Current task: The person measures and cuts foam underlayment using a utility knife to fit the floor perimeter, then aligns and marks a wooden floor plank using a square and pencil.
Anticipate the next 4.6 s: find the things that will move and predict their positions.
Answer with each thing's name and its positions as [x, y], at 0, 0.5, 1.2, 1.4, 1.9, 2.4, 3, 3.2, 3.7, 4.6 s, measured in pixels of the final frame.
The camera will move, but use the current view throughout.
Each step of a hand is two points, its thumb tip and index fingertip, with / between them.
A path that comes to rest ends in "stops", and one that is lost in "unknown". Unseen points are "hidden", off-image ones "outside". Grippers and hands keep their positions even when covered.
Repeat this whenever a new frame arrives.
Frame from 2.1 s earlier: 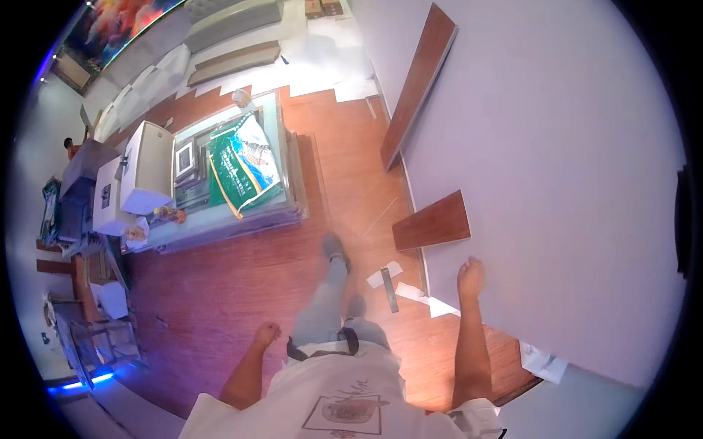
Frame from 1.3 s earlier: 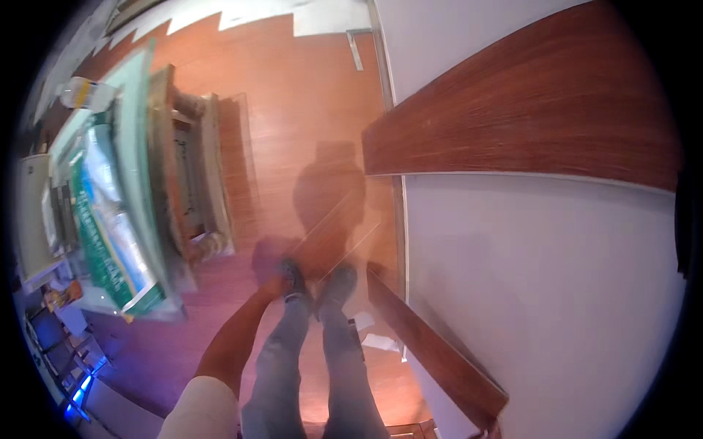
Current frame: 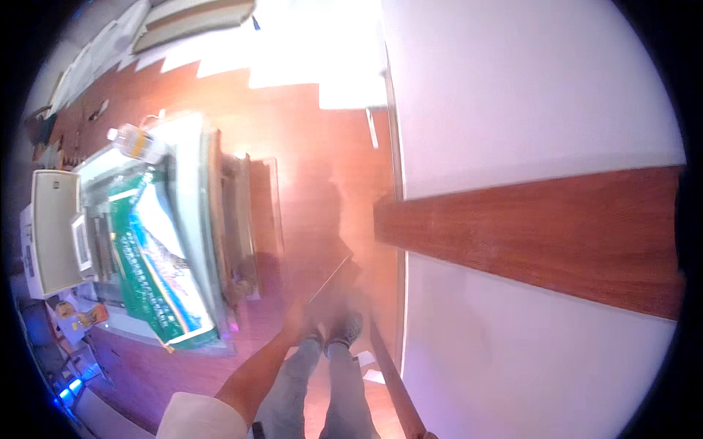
longer wooden floor plank: [395, 379] [403, 355] [339, 23] outside [244, 22] [272, 81] stops
short wooden floor plank: [335, 294] [263, 251] [240, 82] [232, 60] [196, 64] [219, 98] [219, 86] [216, 80] stops
blue utility knife: [255, 22] [255, 22] [255, 22] [255, 22] [255, 22] [255, 22] [255, 22] [255, 22] [256, 19] [324, 43]
left hand: [309, 309]/[306, 305] [229, 281]/[228, 276] [197, 96]/[209, 94] [201, 75]/[213, 75] [178, 75]/[182, 80] [203, 114]/[206, 117] [220, 97]/[216, 99] [248, 70]/[245, 66] stops
right hand: [418, 437]/outside [434, 384]/[442, 388] [406, 26]/[406, 37] outside [274, 3]/[275, 9] [306, 68]/[310, 72] [301, 55]/[308, 57] [287, 41]/[291, 40] [256, 29]/[260, 25] [333, 51]/[334, 47]

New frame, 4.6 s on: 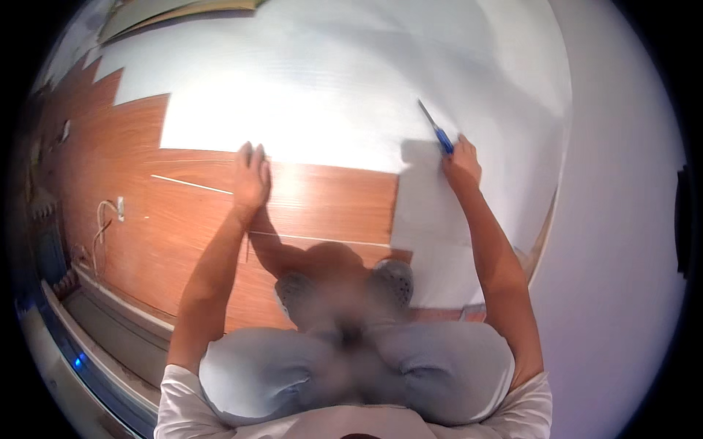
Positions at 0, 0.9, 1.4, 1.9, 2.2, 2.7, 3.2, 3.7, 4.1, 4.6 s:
blue utility knife: [438, 131] [439, 139] [445, 115] [466, 125] [477, 136] [475, 141] [477, 150] [484, 157] [471, 139] [400, 5]
left hand: [264, 162]/[258, 145] [383, 80]/[387, 62] [396, 91]/[410, 81] [399, 94]/[411, 79] [416, 100]/[430, 89] [422, 103]/[438, 95] [424, 116]/[439, 103] [391, 93]/[393, 88] [385, 16]/[383, 1] outside
right hand: [450, 154]/[454, 142] [446, 167]/[452, 156] [457, 143]/[464, 130] [472, 147]/[481, 141] [478, 160]/[488, 156] [478, 162]/[487, 158] [480, 164]/[488, 164] [482, 177]/[490, 170] [466, 155]/[471, 145] [391, 17]/[397, 24]

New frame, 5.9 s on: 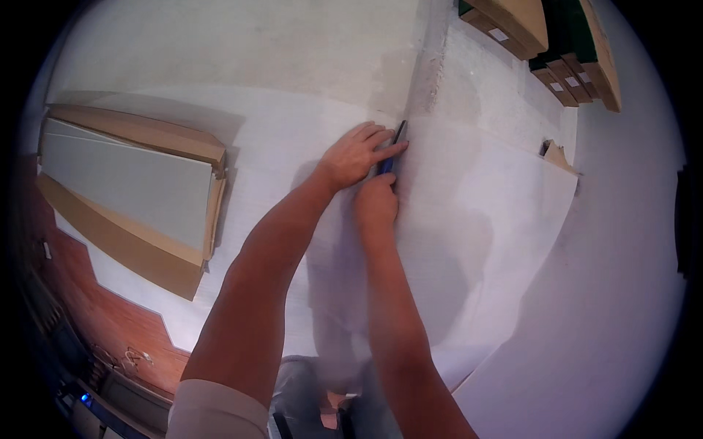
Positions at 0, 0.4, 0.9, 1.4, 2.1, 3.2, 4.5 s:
blue utility knife: [390, 156] [372, 231] [345, 315] [341, 339] [334, 344] [334, 344] [339, 324]
white foam underlayment piece: [478, 241] [478, 241] [478, 241] [478, 241] [454, 235] [460, 269] [441, 301]
left hand: [379, 157]/[405, 145] [368, 151]/[403, 146] [366, 146]/[405, 144] [367, 144]/[399, 136] [324, 288]/[325, 270] [345, 255]/[346, 234] [343, 319]/[333, 310]
right hand: [369, 186]/[381, 187] [354, 259]/[364, 256] [331, 333]/[341, 331] [331, 353]/[341, 347] [431, 246]/[439, 242] [477, 267]/[482, 262] [378, 344]/[377, 337]

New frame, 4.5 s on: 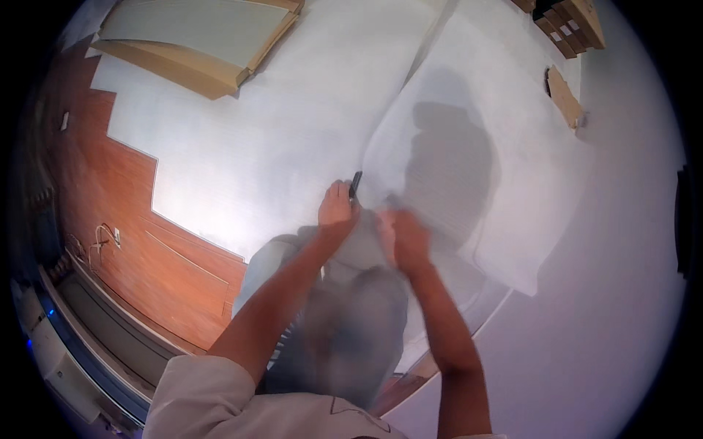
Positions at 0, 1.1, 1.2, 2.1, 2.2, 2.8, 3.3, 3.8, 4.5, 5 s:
blue utility knife: [353, 192] [382, 218] [391, 219] [398, 213] [402, 216] [422, 228] [428, 272] [429, 296] [437, 263] [442, 234]
white foam underlayment piece: [472, 159] [455, 156] [455, 155] [458, 160] [457, 160] [467, 162] [479, 178] [477, 177] [500, 193] [487, 178]
left hand: [356, 204]/[347, 188] [353, 211]/[357, 202] [355, 209]/[363, 198] [350, 182]/[350, 178] [353, 193]/[355, 185] [346, 187]/[344, 172] [400, 263]/[399, 260] [450, 246]/[460, 241] [470, 271]/[473, 266] [456, 257]/[470, 256]
right hand: [396, 218]/[396, 206] [399, 235]/[402, 216] [405, 232]/[405, 212] [409, 225]/[409, 209] [407, 225]/[409, 210] [428, 238]/[435, 226] [423, 289]/[429, 284] [415, 299]/[419, 301] [439, 236]/[438, 233] [448, 233]/[441, 227]

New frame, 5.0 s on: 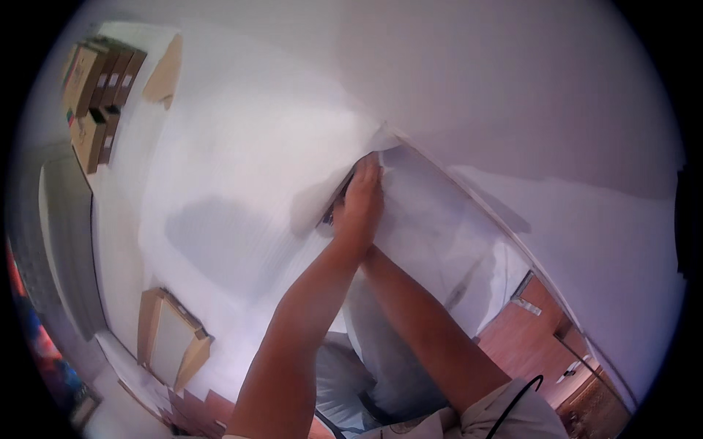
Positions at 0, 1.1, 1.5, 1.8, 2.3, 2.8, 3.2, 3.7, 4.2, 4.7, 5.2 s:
blue utility knife: [334, 209] [300, 269] [292, 285] stops
white foam underlayment piece: [258, 165] [248, 165] [227, 170] [168, 287] [188, 341] [225, 335] [255, 372] [262, 392] [357, 433] hidden hidden
left hand: [370, 191]/[376, 165] [322, 221]/[326, 203] [245, 257]/[243, 245] [152, 362]/[148, 361] [214, 414]/[216, 410] [281, 419]/[279, 412] [291, 434]/[290, 428] [337, 420]/[337, 419] [461, 420]/[459, 406] [372, 429]/[370, 418] [350, 366]/[330, 361]
right hand: [340, 194]/[340, 193] [387, 177]/[388, 184] [388, 171]/[389, 176] [387, 168]/[391, 171] [324, 268]/[324, 266] [255, 285]/[256, 288] [267, 295]/[268, 285] [375, 320]/[378, 308] [457, 416]/[441, 403] [529, 330]/[530, 321] [526, 297]/[529, 290]

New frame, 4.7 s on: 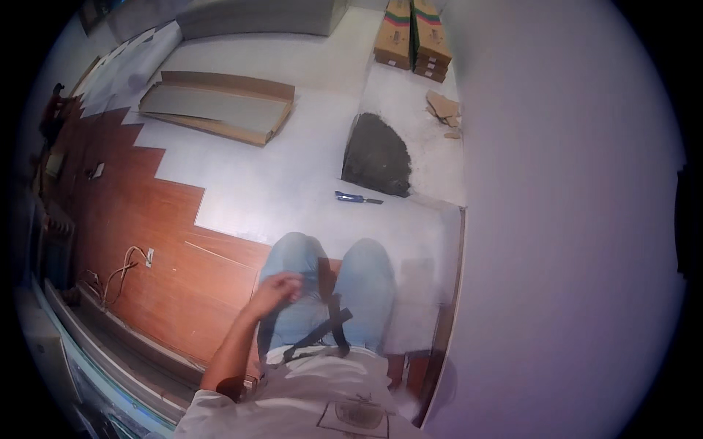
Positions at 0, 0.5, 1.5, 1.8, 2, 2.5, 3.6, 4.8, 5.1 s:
longer wooden floor plank: [244, 251] [244, 251] [244, 251] [244, 251] [244, 251] [244, 251] [292, 255] [309, 256] [309, 256]
blue utility knife: [356, 199] [356, 199] [356, 199] [356, 199] [356, 199] [356, 199] [356, 199] [423, 278] [429, 289]
left hand: [296, 285]/[300, 281] [277, 271]/[278, 252] [289, 275]/[286, 248] [279, 268]/[279, 248] [276, 277]/[281, 247] [274, 276]/[281, 246] [275, 235]/[274, 233] [403, 290]/[400, 285] [413, 262]/[413, 258]
right hand: [404, 379]/[407, 375] [413, 365]/[416, 365] [414, 338]/[418, 342] [404, 374]/[405, 378] [395, 392]/[395, 396] [384, 418]/[382, 422] [397, 331]/[401, 325] [409, 309]/[410, 306] [420, 295]/[424, 294]

